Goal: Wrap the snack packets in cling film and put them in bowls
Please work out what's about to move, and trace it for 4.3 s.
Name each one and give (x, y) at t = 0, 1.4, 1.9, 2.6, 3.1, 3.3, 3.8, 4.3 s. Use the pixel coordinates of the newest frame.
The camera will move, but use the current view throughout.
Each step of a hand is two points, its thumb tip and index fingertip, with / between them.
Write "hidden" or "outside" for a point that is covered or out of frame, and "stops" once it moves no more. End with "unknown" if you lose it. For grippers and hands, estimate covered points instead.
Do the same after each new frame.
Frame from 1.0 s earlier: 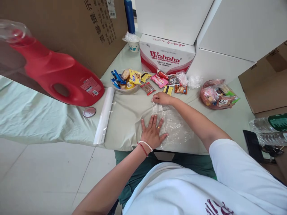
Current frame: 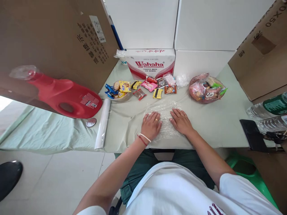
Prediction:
clear cling film sheet: (165, 122) (177, 120) (162, 119) (162, 123) (162, 121) (164, 123) (163, 127) (163, 127)
pink snack packet: (149, 87) (149, 87) (149, 87) (149, 87) (149, 87) (149, 87) (147, 85) (162, 113)
left hand: (159, 121)/(158, 114) (184, 114)/(180, 113) (151, 123)/(146, 128) (151, 122)/(152, 121) (150, 134)/(146, 118) (151, 136)/(146, 119) stops
right hand: (171, 119)/(170, 112) (172, 120)/(169, 114) (172, 119)/(170, 112) (171, 119)/(171, 112) (171, 120)/(170, 112) (174, 117)/(172, 112) (148, 91)/(151, 84) (161, 106)/(162, 110)

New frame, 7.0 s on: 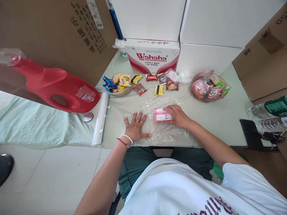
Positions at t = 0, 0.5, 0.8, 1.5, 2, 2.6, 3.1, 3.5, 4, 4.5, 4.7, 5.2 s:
clear cling film sheet: (164, 124) (164, 124) (164, 124) (163, 118) (162, 111) (161, 111) (163, 114) (163, 115) (162, 116) (163, 116) (165, 115) (167, 116)
right hand: (166, 122)/(162, 110) (180, 135)/(177, 125) (182, 133)/(179, 132) (183, 120)/(181, 121) (177, 108)/(181, 113) (160, 103)/(161, 99) (164, 122)/(156, 123) (164, 122)/(155, 117) (165, 122)/(156, 119) (164, 122)/(156, 121) (164, 122)/(156, 121) (177, 117)/(178, 114)

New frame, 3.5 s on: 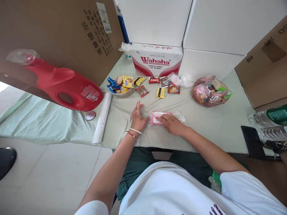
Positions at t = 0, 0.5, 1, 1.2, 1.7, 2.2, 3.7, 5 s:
clear cling film sheet: (163, 117) (162, 118) (164, 118) (166, 117) (168, 119) (161, 116) (180, 125) (206, 84)
pink snack packet: (160, 118) (159, 118) (158, 119) (159, 118) (164, 118) (161, 116) (179, 125) (207, 85)
left hand: (147, 117)/(141, 102) (145, 118)/(145, 120) (147, 119)/(146, 122) (154, 118)/(154, 120) (162, 128)/(162, 116) (163, 126)/(164, 116) (182, 143)/(186, 145) (155, 137)/(158, 135)
right hand: (164, 124)/(156, 119) (165, 124)/(156, 121) (164, 124)/(156, 123) (164, 124)/(156, 123) (177, 120)/(178, 117) (165, 114)/(165, 114) (184, 123)/(178, 125) (211, 80)/(216, 77)

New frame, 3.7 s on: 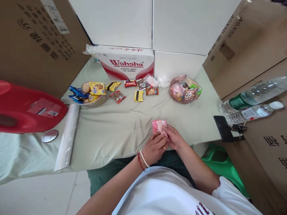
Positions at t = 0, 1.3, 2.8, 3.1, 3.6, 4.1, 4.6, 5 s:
clear cling film sheet: (160, 127) (181, 84) (186, 84) stops
pink snack packet: (160, 127) (181, 84) (186, 84) stops
clear cling film sheet: (151, 81) (151, 81) (150, 134) (148, 136) (146, 136) (153, 137) (147, 134) (145, 129)
left hand: (164, 145)/(169, 146) (137, 145)/(139, 142) (151, 131)/(147, 130) (150, 137)/(145, 133) (138, 137)/(136, 135) (139, 144)/(142, 139) (126, 136)/(123, 137) (124, 132)/(121, 131)
right hand: (163, 125)/(159, 127) (183, 79)/(187, 76) (154, 131)/(153, 130) (154, 128)/(157, 131) (148, 130)/(150, 130) (155, 125)/(158, 125) (162, 123)/(162, 123) (167, 130)/(164, 134)

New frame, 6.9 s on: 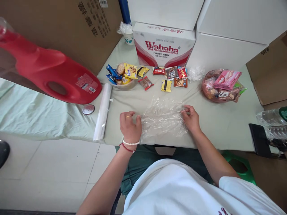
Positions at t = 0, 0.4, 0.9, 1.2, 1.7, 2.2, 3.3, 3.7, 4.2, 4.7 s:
clear cling film sheet: (162, 118) (171, 116) (172, 118) (169, 116) stops
yellow snack packet with black stripe: (166, 85) (166, 85) (166, 85) (166, 85) (166, 85) (169, 86) (166, 105) (165, 113) (164, 113) (168, 113)
left hand: (141, 115)/(140, 114) (157, 116)/(156, 106) (157, 117)/(155, 104) (157, 117)/(155, 104) (156, 117)/(152, 104) (157, 118)/(152, 104) (157, 117)/(152, 104) (155, 115)/(151, 104) (155, 115)/(151, 104) (152, 114)/(150, 104)
right hand: (182, 110)/(183, 106) (190, 108)/(192, 103) (180, 157)/(172, 150) (188, 139)/(182, 131) (178, 89)/(180, 90) (169, 90)/(171, 84) unknown

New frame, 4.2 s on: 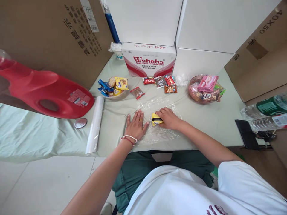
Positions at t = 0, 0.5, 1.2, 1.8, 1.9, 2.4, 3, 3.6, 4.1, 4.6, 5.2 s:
clear cling film sheet: (159, 123) (159, 123) (156, 115) (157, 113) (157, 113) (150, 116) (156, 117) (164, 117) (161, 117) (151, 114) (160, 117)
yellow snack packet with black stripe: (157, 119) (160, 119) (160, 119) (160, 119) (160, 119) (156, 116) (156, 117) (160, 116) (159, 116) (151, 114) (160, 117)
left hand: (148, 122)/(144, 112) (145, 121)/(143, 112) (141, 144)/(148, 131) (126, 126)/(126, 121) (140, 132)/(145, 124) (156, 127)/(160, 122) (147, 117)/(141, 117) (167, 123)/(168, 118) (166, 127)/(163, 114) (150, 120)/(144, 111) (160, 121)/(160, 116)
right hand: (159, 124)/(155, 114) (175, 139)/(171, 129) (175, 116)/(173, 117) (161, 101)/(159, 97) (157, 104)/(155, 96) (159, 118)/(153, 118) (160, 123)/(154, 125) (168, 130)/(164, 130) (167, 114)/(168, 116) (154, 112)/(154, 114) (164, 116)/(161, 112)

